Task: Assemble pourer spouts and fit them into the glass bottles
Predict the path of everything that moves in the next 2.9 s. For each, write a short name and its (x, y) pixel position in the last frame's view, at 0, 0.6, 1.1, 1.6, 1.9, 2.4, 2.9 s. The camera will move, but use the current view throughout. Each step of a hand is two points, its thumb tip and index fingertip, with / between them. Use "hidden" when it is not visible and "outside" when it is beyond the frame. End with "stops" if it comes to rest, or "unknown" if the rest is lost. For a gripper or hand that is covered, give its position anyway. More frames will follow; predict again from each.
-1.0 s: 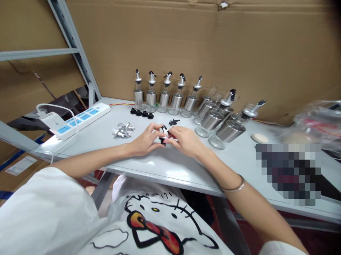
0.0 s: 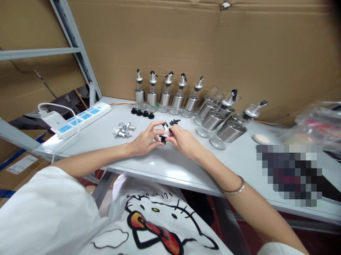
silver pourer spout with black lever and stopper: (165, 132) (165, 134) (164, 140) (195, 117) (207, 124) (223, 129) (222, 112)
glass bottle with steel sleeve: (205, 110) (205, 110) (205, 110) (205, 110) (208, 103) (206, 107) (173, 131)
left hand: (163, 144)/(166, 134) (165, 147)/(165, 137) (164, 148)/(163, 141) (176, 111)/(178, 100) (208, 107)/(209, 90) (210, 106)/(211, 97) (171, 131)/(174, 114)
right hand: (164, 137)/(169, 138) (163, 138)/(170, 139) (159, 147)/(167, 144) (187, 120)/(193, 115) (199, 126)/(207, 124) (206, 126)/(221, 127) (211, 121)/(236, 106)

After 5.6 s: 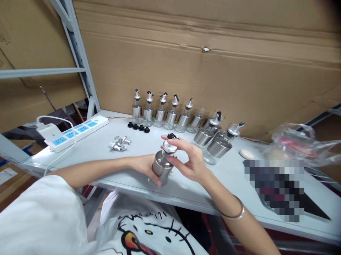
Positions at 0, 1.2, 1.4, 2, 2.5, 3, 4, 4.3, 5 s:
silver pourer spout with black lever and stopper: (169, 146) (201, 110) (207, 112) stops
silver pourer spout: hidden hidden hidden hidden hidden hidden hidden (126, 141) (130, 131)
right hand: (168, 157)/(168, 142) (236, 126)/(226, 130) (234, 126)/(225, 131) (232, 127)/(219, 131) (230, 126)/(218, 133) (234, 124)/(221, 131) (144, 196)/(126, 183) (143, 193)/(125, 183) (144, 192)/(127, 183)

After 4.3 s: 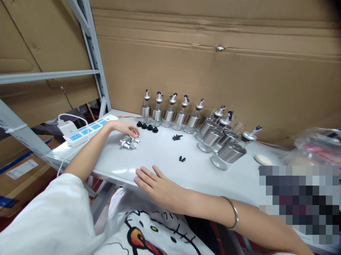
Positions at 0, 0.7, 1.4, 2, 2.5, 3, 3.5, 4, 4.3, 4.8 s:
silver pourer spout: (135, 140) (140, 130) (165, 153) (169, 155) (168, 153) (165, 151) (166, 151) (165, 152) (166, 152) (167, 159)
small black spout tip: hidden hidden hidden hidden hidden hidden (181, 156) (181, 150) (178, 151) (174, 154)
left hand: (137, 139)/(138, 137) (141, 131)/(141, 128) (163, 161)/(167, 163) (162, 158)/(171, 160) (165, 167)/(174, 160) (167, 166)/(171, 157) (167, 165)/(170, 156) (167, 165)/(170, 157) (167, 166)/(170, 158) (166, 171)/(169, 166)
right hand: (151, 190)/(135, 180) (152, 190)/(136, 180) (151, 183)/(150, 180) (172, 155)/(168, 150) (174, 154)/(170, 154) (185, 150)/(181, 152) (182, 155)/(179, 158) (183, 149)/(180, 151) (178, 149)/(179, 152) (174, 155)/(175, 153)

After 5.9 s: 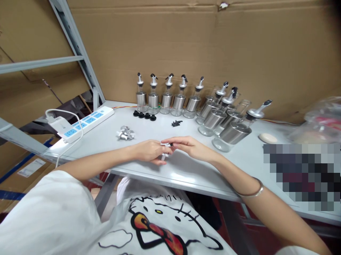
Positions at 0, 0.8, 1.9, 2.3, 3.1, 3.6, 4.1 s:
silver pourer spout: (165, 150) (166, 152) (164, 150) (165, 151) (163, 151) (165, 150) (173, 137)
left hand: (165, 163)/(167, 156) (166, 166)/(172, 156) (164, 159)/(167, 155) (164, 158)/(166, 156) (162, 158)/(165, 154) (165, 156)/(166, 150) (153, 113)/(154, 113)
right hand: (173, 145)/(162, 144) (173, 147)/(166, 149) (172, 145)/(170, 149) (170, 146)/(176, 153) (173, 143)/(170, 149) (166, 148)/(166, 150) (176, 134)/(174, 136)

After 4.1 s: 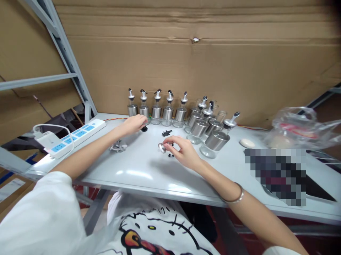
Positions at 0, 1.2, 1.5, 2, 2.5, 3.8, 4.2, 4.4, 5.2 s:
black ribbed stopper: (144, 128) (154, 142) (154, 145) (154, 147) (152, 146) (154, 151) (152, 153) (153, 153) (155, 150)
left hand: (144, 125)/(145, 125) (155, 141)/(148, 142) (156, 145)/(150, 145) (155, 147)/(149, 146) (158, 152)/(153, 143) (157, 156)/(158, 153) (158, 157)/(155, 154) (158, 156)/(155, 156) (156, 153)/(158, 149)
right hand: (165, 144)/(163, 146) (168, 147)/(174, 148) (166, 148)/(171, 150) (165, 150)/(165, 149) (166, 148)/(163, 147) (160, 154)/(164, 156) (165, 154)/(161, 157) (164, 154)/(163, 160) (164, 147)/(163, 148)

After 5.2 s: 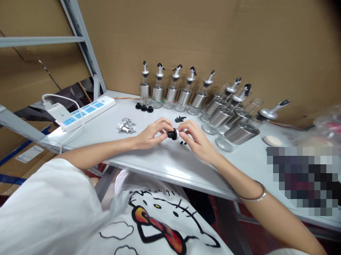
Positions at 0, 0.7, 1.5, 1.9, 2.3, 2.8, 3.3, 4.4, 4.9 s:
silver pourer spout: (177, 134) (177, 132) (171, 141) (171, 140) (172, 137) (176, 134) stops
black ribbed stopper: (172, 135) (175, 133) (171, 144) (170, 145) (172, 141) (176, 139) (174, 139) (173, 140) (173, 142)
black spout lever: hidden hidden hidden hidden hidden hidden hidden (186, 131) (180, 125)
left hand: (170, 138)/(172, 134) (175, 138)/(171, 130) (170, 150)/(167, 139) (168, 150)/(164, 140) (169, 147)/(169, 134) (173, 147)/(172, 133) (175, 144)/(173, 134) (173, 145)/(177, 138) (172, 145)/(178, 139)
right hand: (180, 132)/(178, 134) (177, 139)/(174, 131) (174, 149)/(173, 145) (174, 150)/(174, 146) (172, 149)/(175, 140) (174, 144)/(180, 140) (177, 139)/(179, 139) (190, 130)/(185, 130) (185, 127)/(185, 130)

